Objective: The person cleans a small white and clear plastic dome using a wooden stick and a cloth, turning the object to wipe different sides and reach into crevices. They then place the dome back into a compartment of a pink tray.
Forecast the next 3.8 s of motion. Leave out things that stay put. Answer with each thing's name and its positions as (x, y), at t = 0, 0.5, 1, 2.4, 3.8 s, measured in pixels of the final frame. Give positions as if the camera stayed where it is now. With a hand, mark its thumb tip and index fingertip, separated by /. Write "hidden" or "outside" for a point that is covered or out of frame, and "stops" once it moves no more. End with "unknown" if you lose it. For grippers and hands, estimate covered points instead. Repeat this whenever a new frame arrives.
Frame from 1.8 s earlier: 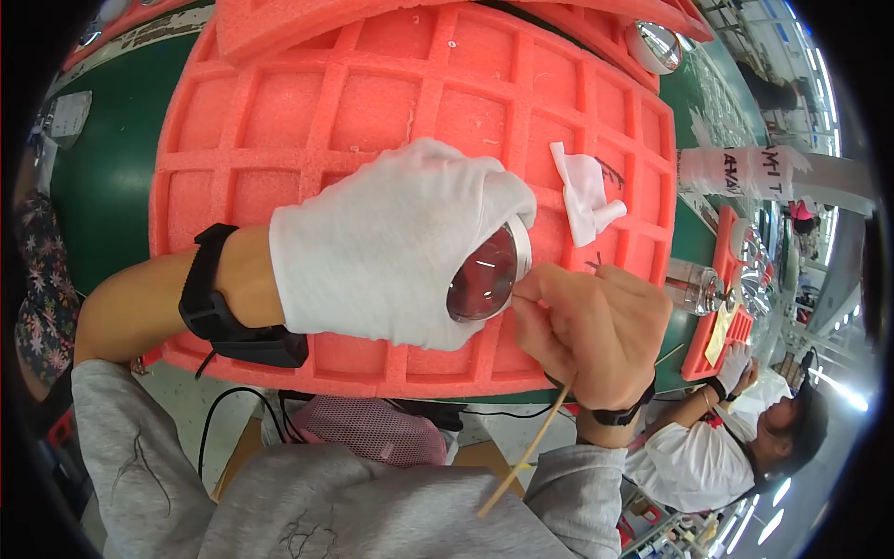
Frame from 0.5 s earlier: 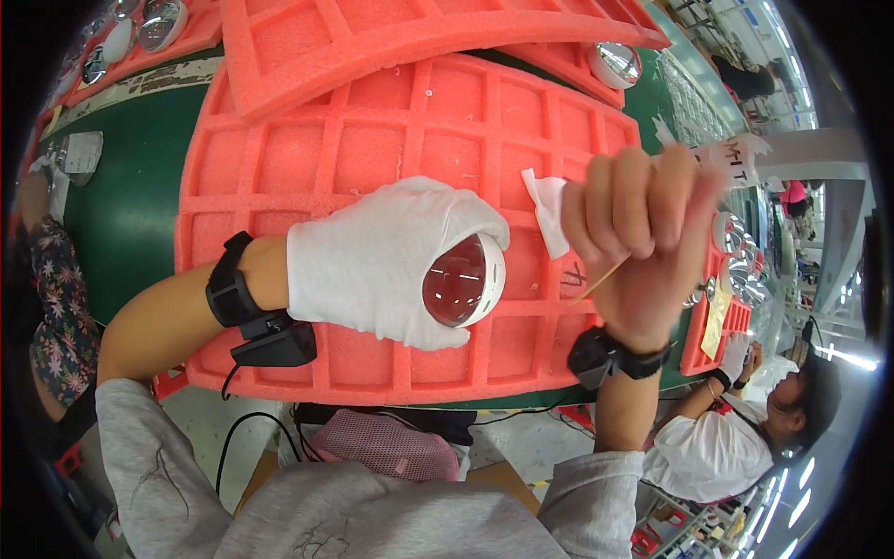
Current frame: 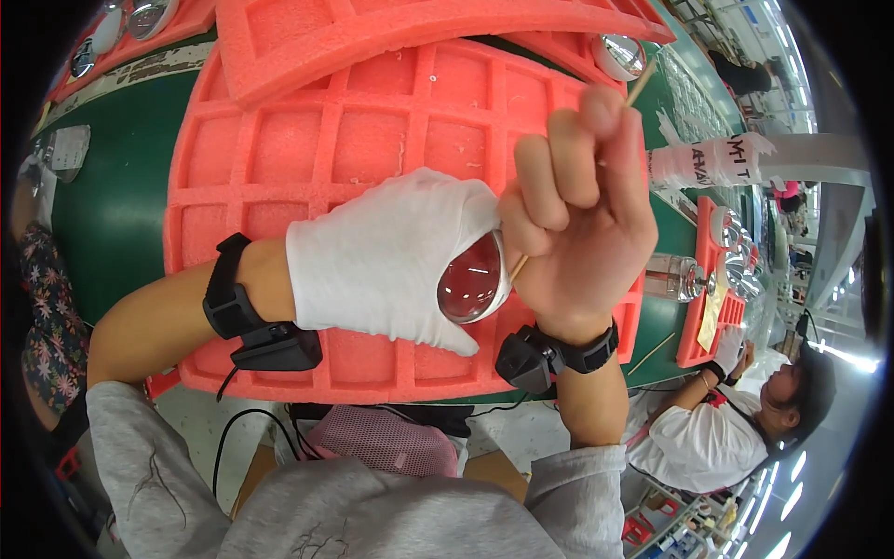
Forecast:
white and clear plastic dome: (474, 277) (471, 285) (469, 285) (459, 296) (464, 286)
thin wooden stick: (584, 170) (604, 187) (595, 202) (616, 215) (595, 222)
left hand: (468, 329)/(483, 253) (468, 318)/(475, 254) (477, 297)/(472, 258) (475, 320)/(485, 269) (476, 317)/(483, 262)
right hand: (650, 113)/(602, 129) (672, 131)/(615, 213) (671, 144)/(609, 226) (680, 185)/(590, 281) (673, 166)/(601, 253)

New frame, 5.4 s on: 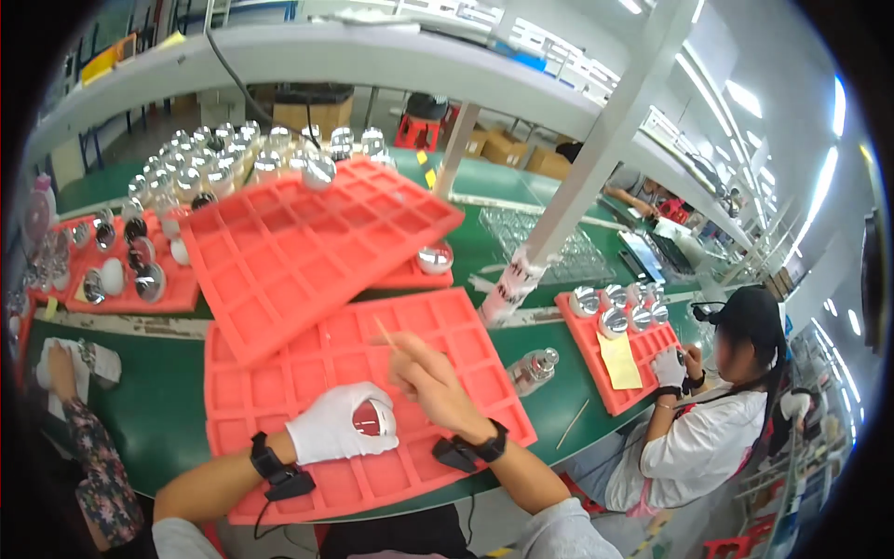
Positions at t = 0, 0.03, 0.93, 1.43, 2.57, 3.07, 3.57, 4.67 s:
white and clear plastic dome: (370, 418) (367, 419) (364, 410) (369, 408) (377, 407) (389, 395) stops
thin wooden stick: (573, 423) (573, 423) (566, 399) (597, 294) hidden hidden hidden (407, 307)
left hand: (393, 442)/(383, 416) (391, 442)/(384, 414) (379, 435)/(381, 401) (385, 434)/(386, 401) (394, 429)/(391, 400) (404, 422)/(396, 397) (411, 432)/(403, 398) (406, 429)/(405, 402)
right hand: (398, 353)/(376, 350) (408, 351)/(386, 343) (560, 402)/(565, 398) (597, 287)/(590, 278) (617, 138)/(603, 113) (645, 135)/(644, 122) (740, 238)/(751, 223) (447, 283)/(428, 277)

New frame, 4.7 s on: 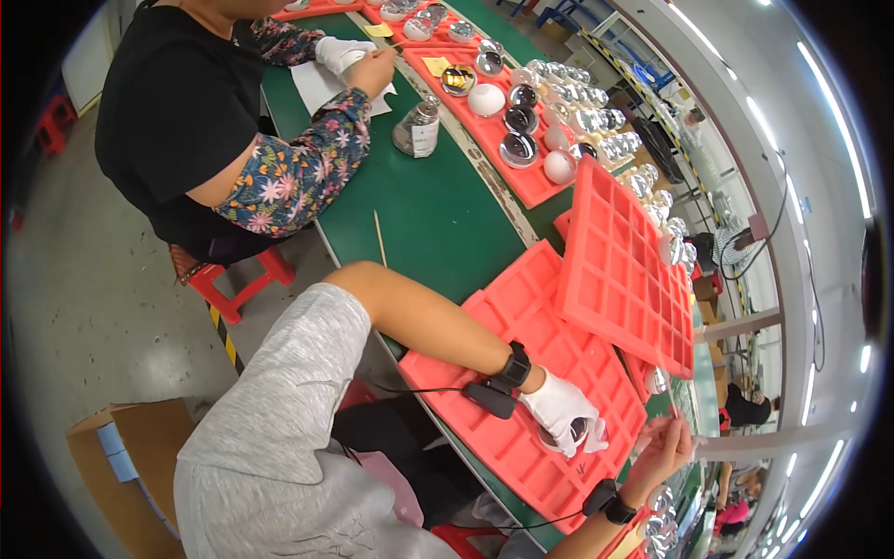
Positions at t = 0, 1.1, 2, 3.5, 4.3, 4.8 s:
white and clear plastic dome: (580, 429) (565, 438) (557, 439) (549, 444) (552, 432) (555, 433)
thin wooden stick: (675, 416) (658, 458) (627, 424) (631, 444) (626, 447) (624, 450)
left hand: (565, 457)/(575, 441) (543, 461)/(578, 432) (546, 451)/(576, 432) (551, 452)/(573, 437) stops
right hand: (676, 420)/(671, 403) (656, 445)/(645, 437) (653, 414)/(630, 428) (658, 440)/(617, 454) (649, 438)/(609, 453) (650, 433)/(613, 449)

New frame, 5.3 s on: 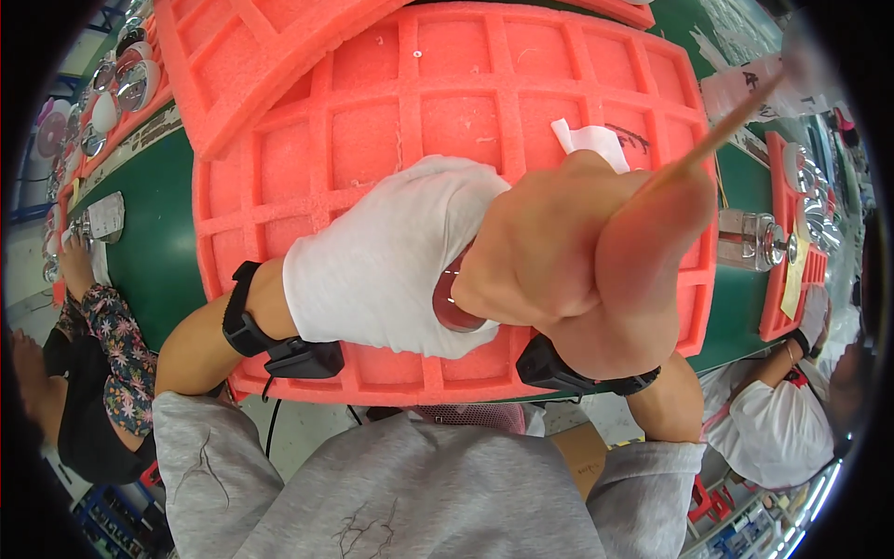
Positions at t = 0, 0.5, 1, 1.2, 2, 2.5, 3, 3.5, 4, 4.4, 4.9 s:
white and clear plastic dome: (458, 295) (474, 290) (474, 281) (462, 273) (468, 260) (470, 261) (470, 275) (482, 395) (472, 298) (472, 296) (476, 306)
thin wooden stick: (657, 189) (649, 134) (683, 120) (708, 137) (675, 286) (721, 293) (691, 256) (732, 229) (667, 337) (625, 405) (681, 282)
left hand: (491, 320)/(514, 252) (481, 331)/(519, 246) (476, 328)/(527, 239) (476, 330)/(514, 228) (481, 326)/(513, 215) (477, 327)/(515, 218) (473, 337)/(516, 228) (472, 458)/(544, 345) (490, 372)/(522, 261) (489, 364)/(520, 263) (484, 359)/(526, 266)
right hand: (676, 107)/(597, 220) (668, 91)/outside (693, 128)/(621, 101) (685, 138)/(594, 164) (547, 290)/(532, 270) (646, 293)/(602, 241) (614, 259)/(574, 247) (726, 220)/(653, 226) (549, 396)/(533, 306) (485, 421)/(521, 310) (655, 312)/(574, 264)

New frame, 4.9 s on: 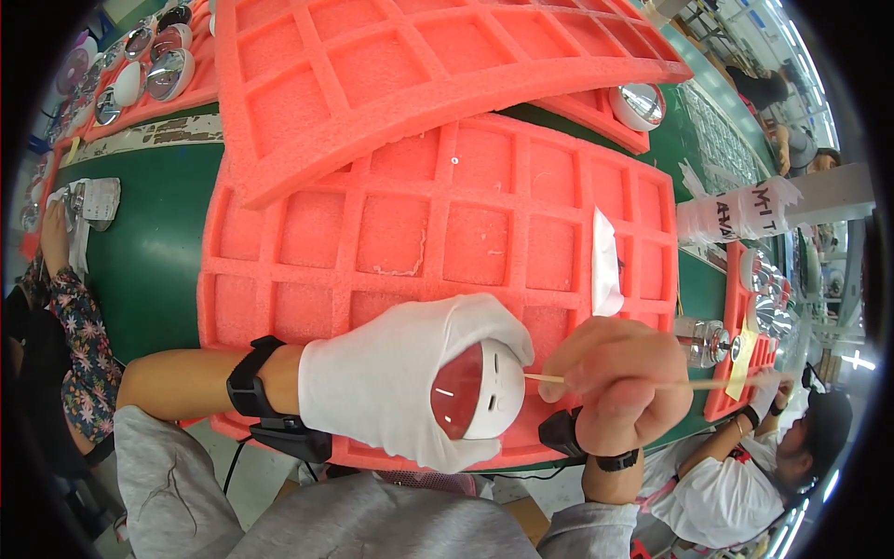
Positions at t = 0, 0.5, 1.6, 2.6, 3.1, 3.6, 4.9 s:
white and clear plastic dome: (476, 390) (483, 371) (470, 378) (471, 376) (475, 372) (505, 363) (520, 367)
thin wooden stick: (650, 384) (615, 300) (608, 343) (604, 332) (601, 329) hidden (544, 477)
left hand: (478, 433)/(522, 361) (481, 381)/(504, 341) (475, 402)/(511, 338) (471, 401)/(509, 337) (478, 400)/(512, 332) (489, 375)/(507, 330) (488, 381)/(508, 334)
right hand: (636, 404)/(572, 368) (554, 322)/(528, 356) (497, 378)/(505, 373) (519, 351)/(507, 364) (512, 382)/(516, 386) (563, 373)/(552, 358) (528, 392)/(533, 380)

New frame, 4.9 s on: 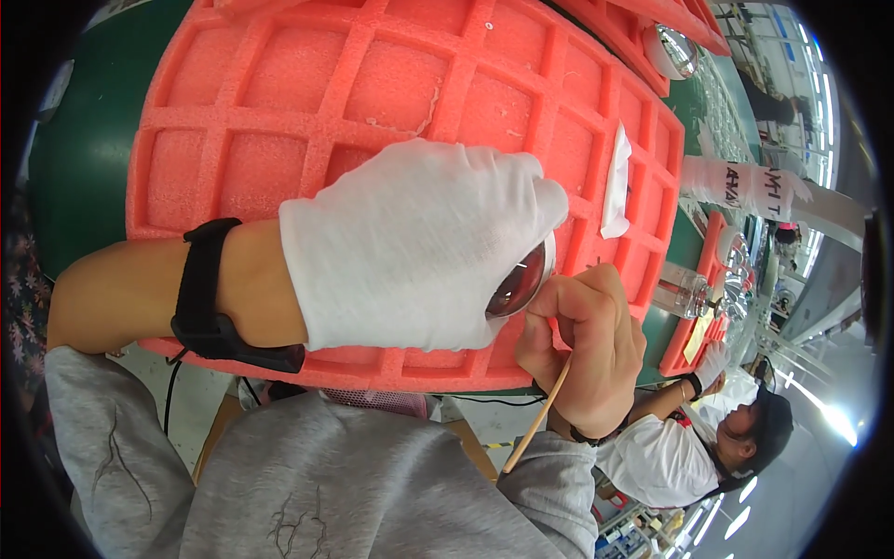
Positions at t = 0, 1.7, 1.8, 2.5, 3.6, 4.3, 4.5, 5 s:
white and clear plastic dome: (521, 277) (485, 250) (484, 244) (480, 277) (473, 255) (463, 271) (468, 270) (474, 262)
thin wooden stick: (542, 412) hidden hidden (635, 233) (655, 179) (703, 240) (698, 224) (672, 176)
left hand: (477, 289)/(513, 234) (474, 306)/(536, 227) (473, 307)/(536, 219) (452, 322)/(538, 234) (452, 308)/(531, 241) (433, 321)/(521, 248) (445, 331)/(532, 239) (448, 327)/(541, 225)
right hand: (525, 307)/(543, 293) (799, 257)/(805, 144) (809, 260)/(815, 142) (754, 192)/(689, 258) (646, 214)/(660, 135) (684, 223)/(655, 165) (708, 226)/(655, 205) (706, 137)/(691, 195)

